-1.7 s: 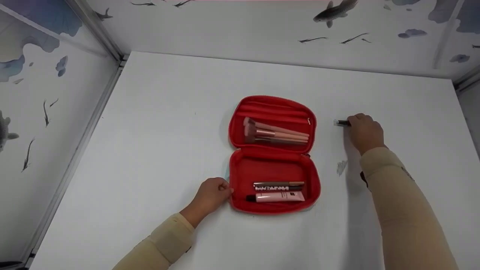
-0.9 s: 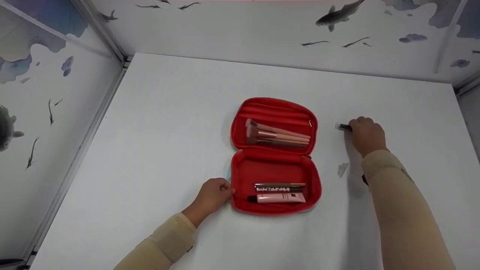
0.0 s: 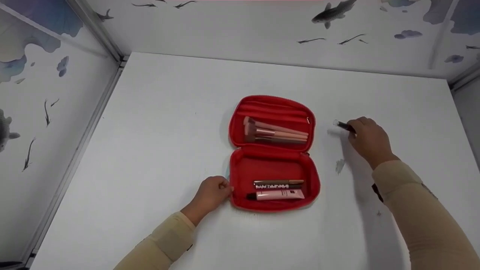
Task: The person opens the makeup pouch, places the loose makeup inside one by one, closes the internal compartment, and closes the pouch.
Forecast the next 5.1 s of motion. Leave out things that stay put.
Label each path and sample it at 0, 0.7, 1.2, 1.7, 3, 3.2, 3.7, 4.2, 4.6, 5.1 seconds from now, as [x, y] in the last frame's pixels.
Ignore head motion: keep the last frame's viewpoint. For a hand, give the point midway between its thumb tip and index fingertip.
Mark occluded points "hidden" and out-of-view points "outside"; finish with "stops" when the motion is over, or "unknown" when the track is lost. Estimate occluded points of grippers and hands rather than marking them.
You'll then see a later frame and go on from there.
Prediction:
black makeup pencil with clear cap: [350, 128] [334, 137] [312, 149] [295, 160] [272, 177] [272, 176] [271, 177] [272, 179] [273, 179] [277, 179]
right hand: [352, 131] [335, 140] [312, 152] [295, 164] [277, 178] [276, 178] [274, 179] [275, 182] [277, 181] [292, 162]

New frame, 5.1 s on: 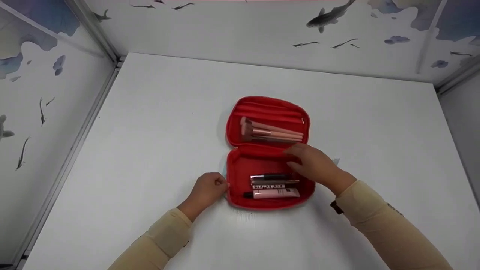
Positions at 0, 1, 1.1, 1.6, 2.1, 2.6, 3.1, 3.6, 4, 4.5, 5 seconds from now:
left hand: [229, 187] [232, 152] [234, 148] [253, 135] [270, 129] [283, 127] [295, 124] [304, 122] [305, 119] [308, 121] [310, 121]
right hand: [288, 161] [313, 141] [313, 141] [309, 141] stops

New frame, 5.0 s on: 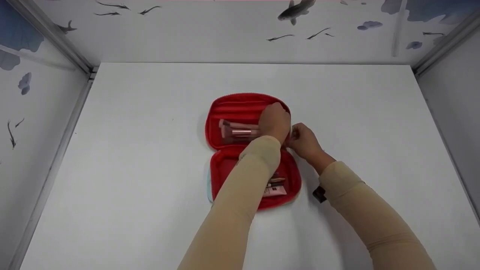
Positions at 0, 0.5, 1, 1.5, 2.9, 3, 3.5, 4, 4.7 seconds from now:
left hand: [290, 116] [288, 117] [274, 118] [266, 117] [231, 115] [229, 115] [219, 115] [216, 116] [221, 119]

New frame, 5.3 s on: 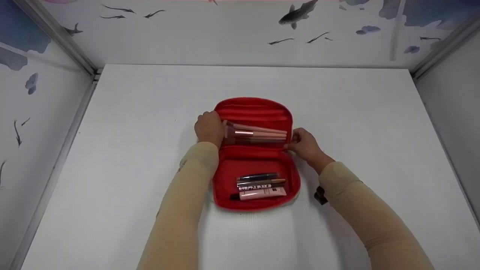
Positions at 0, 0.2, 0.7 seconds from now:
left hand: [224, 122] [219, 124] [211, 135]

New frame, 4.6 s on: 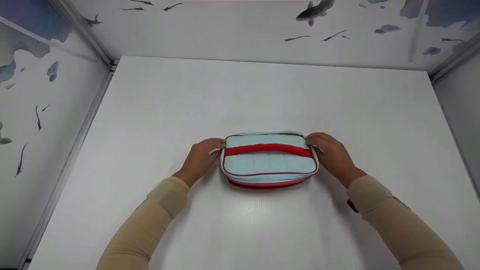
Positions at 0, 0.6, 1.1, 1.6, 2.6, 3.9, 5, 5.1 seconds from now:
left hand: [228, 150] [229, 155] [227, 154] [224, 139] [256, 131] [289, 138] stops
right hand: [311, 147] [309, 152] [309, 153] [313, 148] [307, 139] [302, 142] stops

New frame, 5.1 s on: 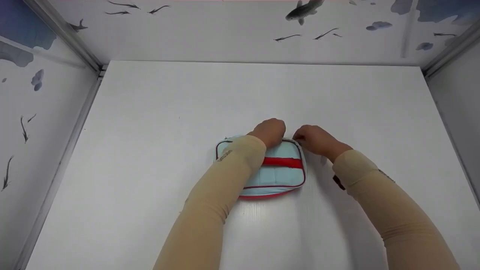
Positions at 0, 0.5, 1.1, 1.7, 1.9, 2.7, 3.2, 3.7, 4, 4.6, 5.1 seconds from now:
light blue makeup pouch with red lining: [261, 167] [258, 163] [254, 160] [259, 157] [262, 159] [263, 162] [264, 163] [264, 165] [264, 168] [271, 168] [272, 162]
left hand: [284, 139] [272, 133] [253, 125] [246, 127] [245, 130] [250, 128] [271, 116] [276, 123] [271, 124] [262, 127] [253, 125]
right hand: [297, 142] [304, 144] [301, 147] [303, 134] [302, 131] [296, 131] [294, 134] [292, 134] [290, 135] [290, 136] [294, 139]

